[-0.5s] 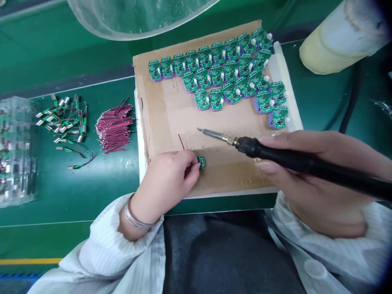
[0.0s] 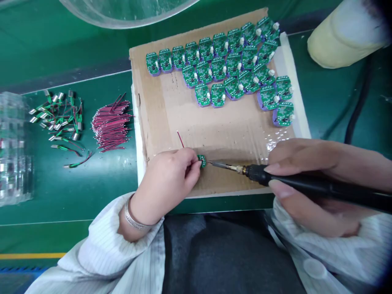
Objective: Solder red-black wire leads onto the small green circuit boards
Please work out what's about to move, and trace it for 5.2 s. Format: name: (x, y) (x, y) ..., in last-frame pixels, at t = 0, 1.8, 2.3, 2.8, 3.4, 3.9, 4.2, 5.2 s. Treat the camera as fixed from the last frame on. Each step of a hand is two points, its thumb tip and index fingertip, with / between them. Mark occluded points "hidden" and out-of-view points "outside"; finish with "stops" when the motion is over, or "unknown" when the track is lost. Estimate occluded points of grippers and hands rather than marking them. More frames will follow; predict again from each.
black soldering iron: (300, 183) hidden (309, 187) (299, 183) (296, 183) (299, 186) (297, 185) (295, 184)

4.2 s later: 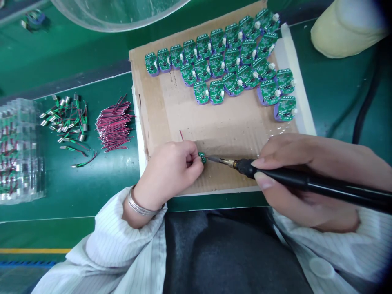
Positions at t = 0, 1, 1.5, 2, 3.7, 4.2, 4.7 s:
black soldering iron: (295, 180) (294, 179) (298, 180) (307, 173) hidden hidden (242, 165)
small green circuit board: (217, 91) (217, 91) (217, 91) (217, 91) (217, 91) (217, 91) (200, 159)
left hand: (196, 159)/(195, 168) (196, 158)/(193, 168) (196, 158)/(192, 168) (195, 156)/(192, 166) (116, 158)/(123, 155) (108, 151)/(116, 155) (153, 146)/(155, 154)
right hand: (260, 174)/(257, 167) (255, 175)/(254, 169) (268, 176)/(260, 167) (270, 166)/(276, 161) unknown

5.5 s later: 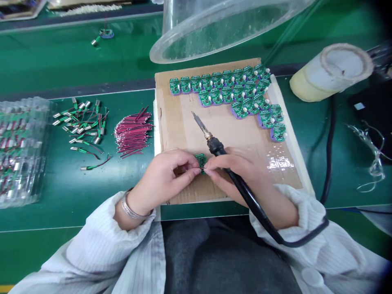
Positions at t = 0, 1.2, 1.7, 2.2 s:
black soldering iron: (234, 175) (273, 169) (275, 177) hidden
right hand: (210, 168)/(210, 171) (244, 165)/(239, 157) (254, 180)/(249, 165) unknown

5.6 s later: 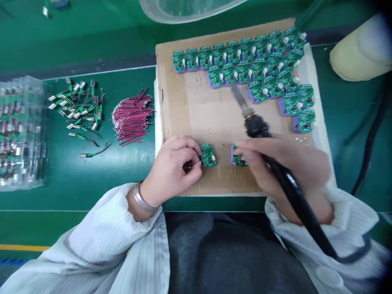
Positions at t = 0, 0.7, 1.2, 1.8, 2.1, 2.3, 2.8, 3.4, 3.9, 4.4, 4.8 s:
black soldering iron: (279, 170) (227, 178) (230, 181) (250, 176) (286, 174) (285, 172) (287, 178) (282, 179) (322, 172) (327, 164) (325, 168)
small green circuit board: (208, 156) (196, 165) (196, 163) (204, 165) (211, 164) (210, 163) (205, 163) (205, 163) (205, 163) (205, 163) hidden
small green circuit board: (239, 156) hidden hidden (220, 156) (243, 156) (246, 155) (246, 155) (243, 157) hidden hidden hidden
red-black wire lead with connector: (95, 154) (95, 154) (95, 154) (95, 154) (95, 154) (95, 154) (119, 137) (120, 143) (212, 149) (219, 157) (219, 159)
short red wire: (192, 164) (193, 147) (195, 146) (198, 144) (200, 136) (201, 134) stops
left hand: (198, 162)/(199, 168) (120, 151)/(124, 150) (125, 144)/(128, 147) (150, 147)/(153, 151) (205, 157)/(208, 162) (208, 161)/(209, 166) (121, 133)/(123, 131) (108, 155)/(110, 148) (223, 159)/(224, 162) (231, 168)/(233, 168) (231, 166)/(233, 163)
right hand: (241, 157)/(228, 148) (222, 168)/(204, 169) (222, 170)/(205, 168) (223, 165)/(217, 158) (245, 155)/(244, 154) (250, 156)/(244, 155) (255, 160)/(246, 157) (250, 161)/(240, 159) (248, 162)/(262, 147) (249, 163)/(276, 143) (246, 162)/(273, 145)

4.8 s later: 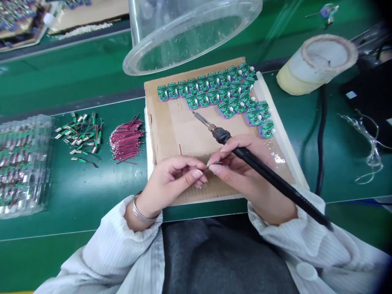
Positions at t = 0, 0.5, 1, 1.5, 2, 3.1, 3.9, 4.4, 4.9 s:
black soldering iron: (257, 165) (258, 167) (254, 171) (253, 170) (255, 169) (256, 171) (253, 175) stops
left hand: (202, 172)/(205, 169) (204, 172)/(202, 168) (205, 174)/(203, 171) (204, 171)/(202, 170) (201, 173)/(203, 172) (203, 171)/(202, 175) stops
right hand: (211, 167)/(224, 153) (213, 166)/(228, 153) (207, 170)/(222, 155) (206, 170)/(222, 154) (207, 166)/(226, 153) (209, 171)/(224, 154) (206, 166)/(215, 164) (207, 169)/(220, 158) (208, 172)/(219, 157)

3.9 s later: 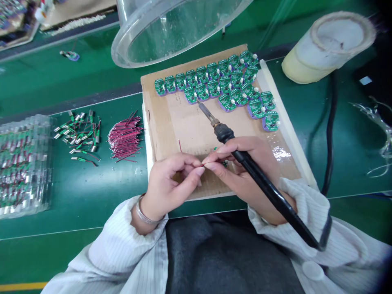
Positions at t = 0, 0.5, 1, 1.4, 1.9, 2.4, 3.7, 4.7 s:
black soldering iron: (256, 171) (256, 170) (258, 170) (256, 171) (276, 156) (273, 182) (267, 179) (272, 181)
left hand: (203, 169)/(201, 172) (201, 167)/(200, 171) (203, 170)/(201, 173) (200, 168)/(198, 173) (190, 171)/(191, 176) stops
right hand: (205, 163)/(215, 160) (207, 165)/(221, 154) (208, 168)/(219, 153) (209, 165)/(218, 153) (243, 156)/(247, 138) (253, 179)/(251, 175) (247, 178)/(241, 172) (248, 179)/(245, 175)

